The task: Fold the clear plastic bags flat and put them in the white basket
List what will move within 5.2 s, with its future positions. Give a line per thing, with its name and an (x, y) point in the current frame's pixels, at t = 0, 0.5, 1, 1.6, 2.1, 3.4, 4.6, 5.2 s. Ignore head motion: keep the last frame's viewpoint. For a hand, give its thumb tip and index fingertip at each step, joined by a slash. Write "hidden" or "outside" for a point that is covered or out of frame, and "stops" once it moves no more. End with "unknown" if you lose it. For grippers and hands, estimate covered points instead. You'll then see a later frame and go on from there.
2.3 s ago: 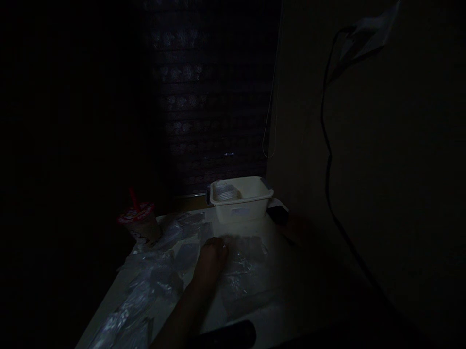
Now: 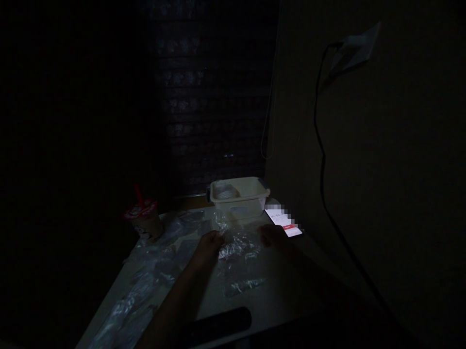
clear plastic bag: (241, 256) (241, 255) (246, 265) (245, 262) (243, 262) (236, 262) (234, 265) (237, 256)
left hand: (227, 237)/(221, 243) (222, 235)/(220, 236) (224, 244)/(221, 246) (239, 293)/(247, 273) (240, 282)/(233, 267) (258, 302)/(255, 274) (265, 319)/(264, 283) (257, 299)/(256, 269)

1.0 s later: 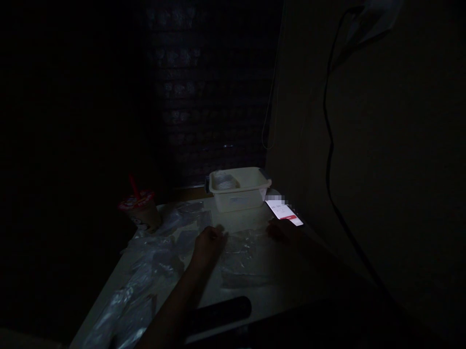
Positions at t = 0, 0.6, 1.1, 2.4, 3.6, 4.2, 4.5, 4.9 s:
clear plastic bag: (245, 256) (244, 253) (242, 253) (235, 253) (233, 256) (236, 247) (240, 252) (239, 250)
left hand: (223, 235)/(220, 237) (238, 283)/(247, 263) (239, 272)/(232, 258) (257, 292)/(255, 265) (264, 309)/(264, 273) (256, 290)/(255, 260) (278, 297)/(274, 270) (271, 282)/(276, 270)
right hand: (268, 217)/(264, 229) (260, 231)/(259, 234) (260, 243)/(255, 244) (240, 238)/(237, 242) (230, 231)/(225, 236) (272, 221)/(272, 227) (265, 231)/(270, 235) (267, 231)/(265, 221)

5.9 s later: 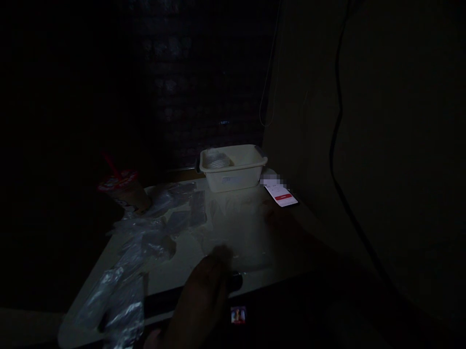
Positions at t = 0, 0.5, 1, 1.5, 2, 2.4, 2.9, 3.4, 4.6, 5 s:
clear plastic bag: (236, 233) (234, 235) (237, 233) (238, 238) (238, 245) (234, 244) (235, 246) (239, 243) (245, 242) (246, 243)
left hand: (224, 279)/(233, 255) (218, 272)/(227, 260) (221, 263)/(227, 245) (217, 257)/(224, 248) (219, 295)/(223, 293) (198, 249)/(200, 239) (214, 249)/(219, 236) (217, 246)/(216, 241) (219, 258)/(222, 248) (219, 258)/(221, 247)
right hand: (267, 216)/(262, 205) (260, 252)/(253, 245) (256, 239)/(255, 244) (255, 247)/(255, 249) (277, 271)/(265, 262) (253, 246)/(242, 243) (211, 224)/(206, 217) (225, 212)/(223, 215) (242, 221)/(239, 215) (247, 219)/(243, 212)

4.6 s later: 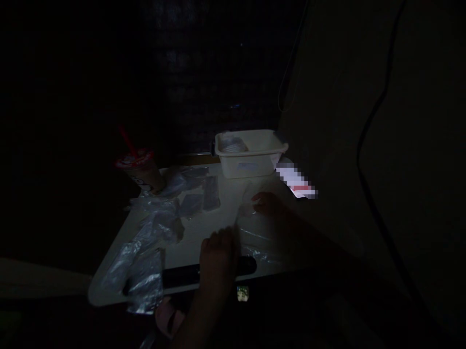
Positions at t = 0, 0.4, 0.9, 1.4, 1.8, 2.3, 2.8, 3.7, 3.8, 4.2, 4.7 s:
left hand: (232, 242)/(235, 232) (232, 242)/(234, 231) (237, 250)/(242, 235) (238, 249)/(240, 236) (235, 249)/(238, 238) (232, 243)/(238, 230) (246, 268)/(246, 237) (243, 279)/(246, 247) (241, 282)/(246, 250) (236, 278)/(244, 248) (274, 270)/(286, 252)
right hand: (255, 208)/(251, 202) (261, 206)/(256, 199) (255, 202)/(255, 203) (244, 205)/(246, 207) (243, 203)/(248, 206) (251, 204)/(252, 195) (247, 205)/(248, 188) (250, 197)/(254, 183) (247, 201)/(253, 185) (266, 187)/(267, 182) (285, 196)/(284, 188)

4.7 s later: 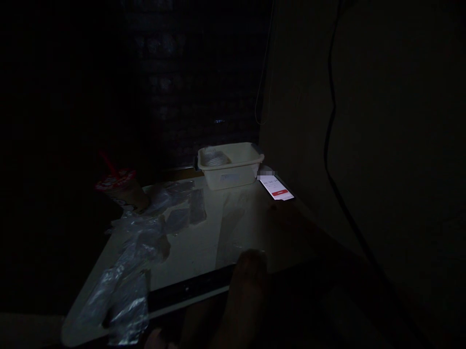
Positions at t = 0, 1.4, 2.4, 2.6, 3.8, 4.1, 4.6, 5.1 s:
clear plastic bag: (244, 233) (247, 245) (247, 250) (247, 250) (249, 250) (250, 250) (248, 249) (243, 249)
left hand: (261, 276)/(271, 256) (240, 221)/(240, 221) (243, 228)/(243, 228) (241, 229)/(243, 230) (250, 251)/(247, 227) (249, 252)/(245, 227) (233, 241)/(236, 217) (225, 298)/(236, 265)
right hand: (266, 202)/(265, 194) (264, 227)/(259, 222) (259, 231)/(255, 214) (261, 237)/(254, 221) (260, 242)/(254, 222) (259, 240)/(253, 220) (265, 236)/(257, 219) (273, 272)/(263, 262)

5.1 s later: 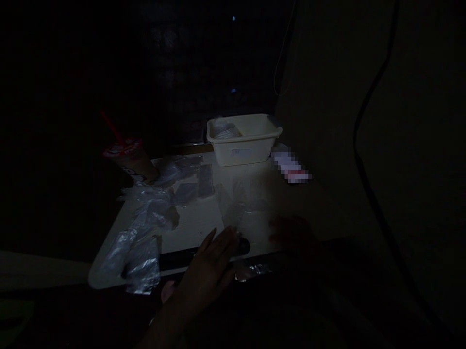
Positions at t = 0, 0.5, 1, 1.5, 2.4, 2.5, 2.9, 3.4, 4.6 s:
clear plastic bag: (250, 225) (253, 231) (250, 226) (251, 217) (251, 210) stops
left hand: (230, 267)/(243, 239) (228, 238)/(238, 232) (226, 231)/(235, 229) (227, 219)/(231, 216) (234, 215)/(234, 200) (237, 217)/(235, 201) (239, 221)/(231, 201) (235, 215)/(234, 197) (240, 219)/(231, 199)
right hand: (278, 249)/(269, 239) (278, 237)/(266, 221) (278, 224)/(267, 225) (276, 214)/(267, 212) (269, 208)/(267, 199) (269, 208)/(267, 198) (274, 197)/(269, 190) (258, 195)/(254, 180) (262, 200)/(255, 189)

